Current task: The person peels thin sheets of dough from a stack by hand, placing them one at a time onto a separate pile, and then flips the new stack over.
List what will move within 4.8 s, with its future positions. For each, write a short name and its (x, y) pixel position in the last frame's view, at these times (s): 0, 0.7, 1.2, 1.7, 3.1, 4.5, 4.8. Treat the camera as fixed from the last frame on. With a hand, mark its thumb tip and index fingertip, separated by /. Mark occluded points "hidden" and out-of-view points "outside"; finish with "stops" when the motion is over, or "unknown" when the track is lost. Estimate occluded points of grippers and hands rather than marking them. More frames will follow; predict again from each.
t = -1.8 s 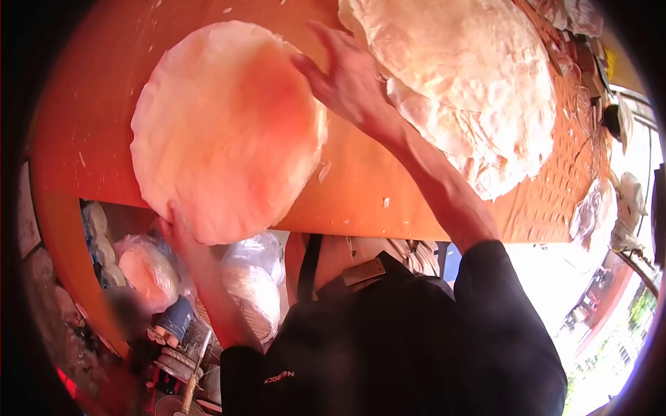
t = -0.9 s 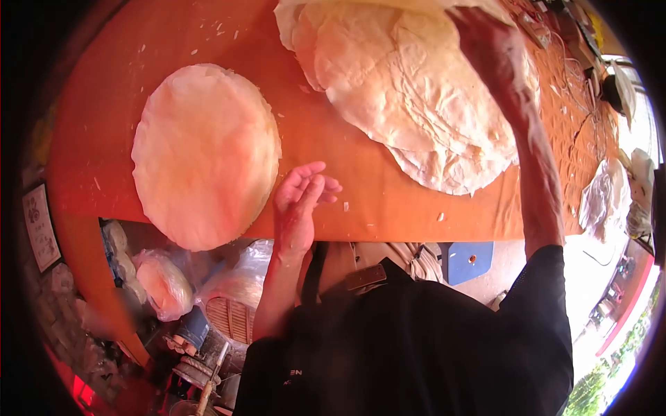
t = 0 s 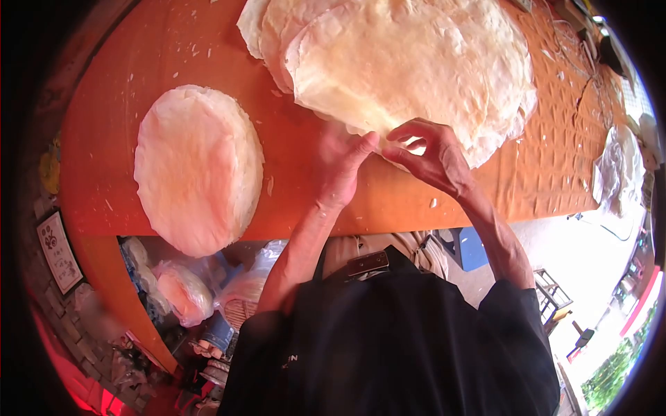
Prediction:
bunch of thin round dough sheets: (390, 64) (415, 69) (542, 69) (543, 72) (436, 79) hidden (455, 39)
left hand: (371, 134)/(363, 114) (347, 142)/(349, 125) (345, 149)/(349, 139) (334, 145)/(335, 134) (376, 78)/(386, 75) (394, 119)/(400, 114) (416, 104)/(417, 101)
right hand: (389, 155)/(394, 136) (475, 55)/(469, 46) unknown

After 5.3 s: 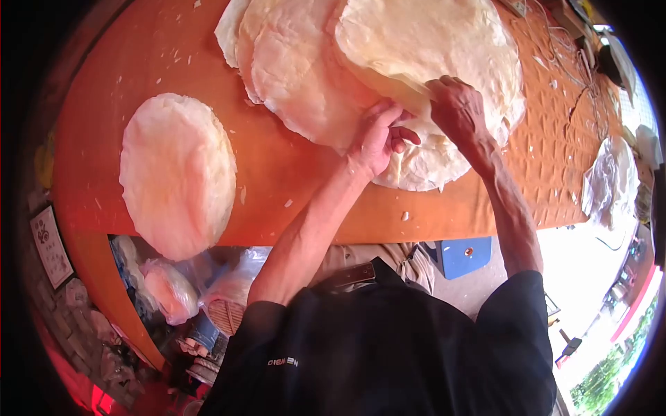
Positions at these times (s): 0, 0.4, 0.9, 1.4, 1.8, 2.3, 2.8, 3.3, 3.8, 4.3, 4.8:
bunch of thin round dough sheets: (427, 44) (416, 50) (453, 58) (504, 77) (413, 79) (372, 130) (403, 88) (440, 60) (426, 66) (431, 45) (418, 69)
left hand: (402, 104)/(409, 105) (391, 98)/(402, 98) (384, 138)/(389, 130) (330, 158)/(330, 145) (302, 165)/(324, 153) (303, 181)/(335, 170) (342, 153)/(362, 146) (380, 129)/(385, 123) (401, 122)/(408, 121) (385, 133)/(391, 125) (392, 137)/(396, 139)
right hand: (437, 99)/(435, 97) (406, 118)/(415, 92) (482, 80)/(474, 77) (566, 57)/(571, 54) (421, 166)/(414, 166) (364, 196)/(364, 195) (459, 107)/(479, 112) (454, 111)/(450, 110) (430, 118)/(427, 103) (472, 82)/(465, 72) (443, 130)/(437, 124)

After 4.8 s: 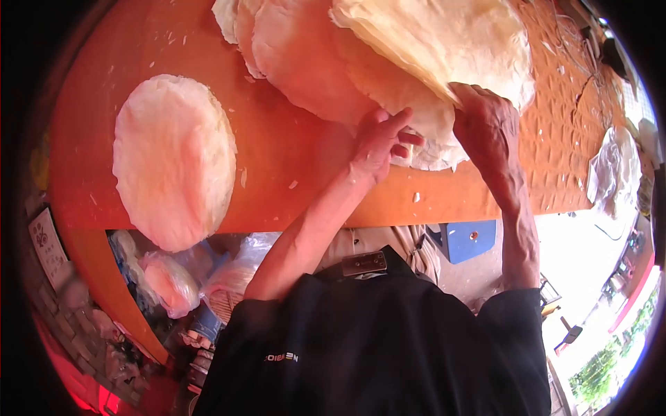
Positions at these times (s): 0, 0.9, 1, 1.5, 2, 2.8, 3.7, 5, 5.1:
bunch of thin round dough sheets: (437, 42) (390, 59) (384, 77) (368, 89) (412, 29) (353, 39) (348, 62) (349, 77) (348, 78)
left hand: (408, 112)/(411, 115) (336, 154)/(352, 145) (332, 156)/(354, 151) (306, 166)/(343, 154) (297, 116)/(314, 111) (311, 103)/(331, 96) (315, 121)/(319, 111) (274, 111)/(267, 98) (274, 111)/(264, 100)
right hand: (464, 106)/(457, 100) (416, 152)/(403, 145) (400, 160)/(396, 156) (342, 194)/(342, 171) (486, 22)/(480, 2) (350, 101)/(353, 97) (347, 158)/(336, 132) (445, 55)/(443, 54) (455, 61)/(453, 60)

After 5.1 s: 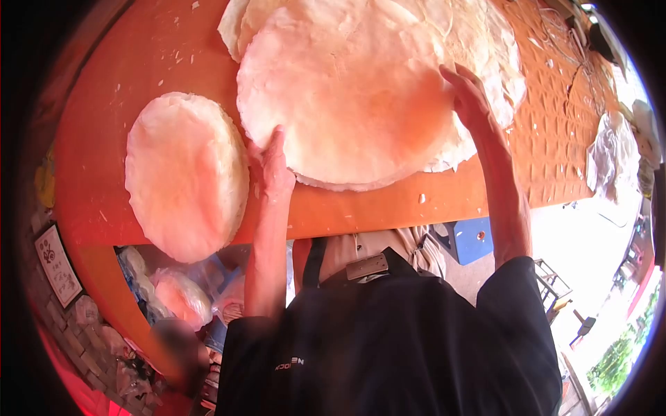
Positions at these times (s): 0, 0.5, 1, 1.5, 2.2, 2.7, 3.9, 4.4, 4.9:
bunch of thin round dough sheets: (347, 92) (346, 99) (346, 95) (352, 96) (355, 112) (250, 102) (200, 167) (179, 174) (179, 174)
bunch of thin round dough sheets: hidden hidden hidden hidden hidden hidden (288, 45) (305, 26) outside
left hand: (280, 127)/(270, 117) (289, 147)/(276, 128) (285, 140)/(278, 130) (287, 132)/(275, 123) (282, 153)/(279, 136) (122, 189)/(116, 168) (151, 243)/(155, 233) (185, 231)/(181, 219) (321, 123)/(325, 117)
right hand: (443, 67)/(442, 67) (434, 107)/(434, 100) (436, 126)/(448, 126) (445, 126)/(455, 115) (449, 116)/(440, 112) outside (223, 125)/(229, 90) (352, 73)/(337, 64) outside

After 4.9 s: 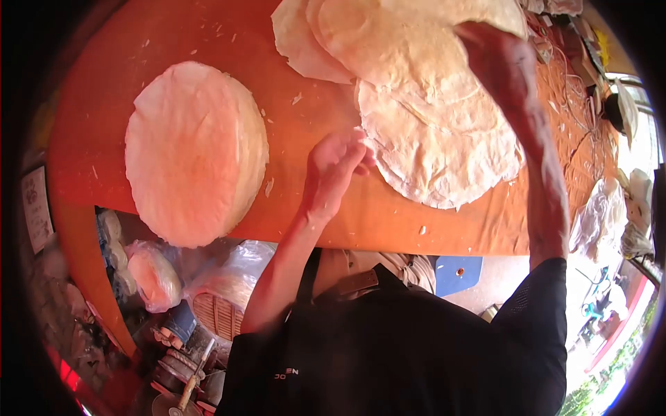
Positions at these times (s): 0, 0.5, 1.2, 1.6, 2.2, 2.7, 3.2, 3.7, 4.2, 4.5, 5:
bunch of thin round dough sheets: (416, 26) (412, 25) (411, 26) (417, 32) (411, 44) (408, 41) (450, 62) (539, 61) (442, 76) (439, 76) (432, 68)
left hand: (362, 143)/(364, 137) (361, 77)/(356, 69) (373, 70)/(377, 65) (378, 93)/(375, 89) (397, 88)/(395, 86) (397, 92)/(400, 82) (421, 117)/(420, 114) (435, 101)/(433, 107) (389, 125)/(396, 116) (394, 112)/(401, 104) (357, 71)/(371, 69)
right hand: (464, 33)/(461, 27) (427, 68)/(418, 63) (447, 34)/(432, 22) (450, 70)/(436, 65) (440, 86)/(426, 70) (432, 72)/(419, 52) (467, 99)/(457, 88) (557, 64)/(554, 48) (458, 124)/(449, 116) (450, 120)/(439, 112) (469, 103)/(463, 99)

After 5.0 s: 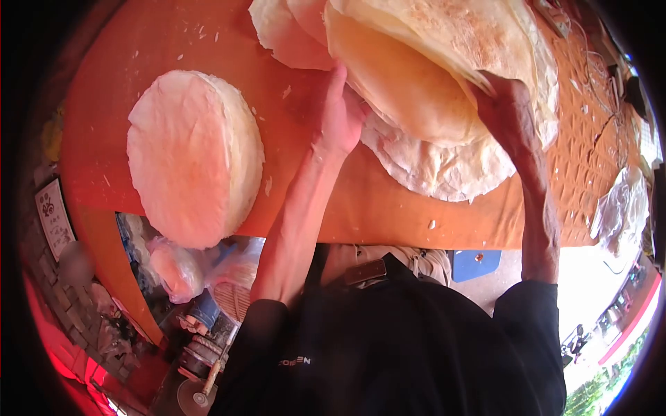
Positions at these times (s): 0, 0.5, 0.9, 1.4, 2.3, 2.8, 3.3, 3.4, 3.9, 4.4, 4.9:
bunch of thin round dough sheets: (427, 47) (427, 51) (439, 52) (493, 67) (394, 94) (381, 106) (466, 47) (484, 37) (559, 4) (469, 6) (460, 18)
left hand: (338, 59)/(359, 53) (369, 85)/(371, 68) (394, 84)/(392, 67) (405, 151)/(409, 131) (341, 175)/(368, 161) (314, 157)/(325, 144) (320, 129)/(339, 122) (350, 131)/(362, 125) (419, 69)/(418, 62) (423, 66)/(423, 59) (423, 49)/(427, 42)
right hand: (477, 84)/(470, 80) (449, 94)/(439, 89) (413, 100)/(422, 87) (538, 62)/(544, 66) (377, 193)/(376, 166) (451, 169)/(456, 137) unknown

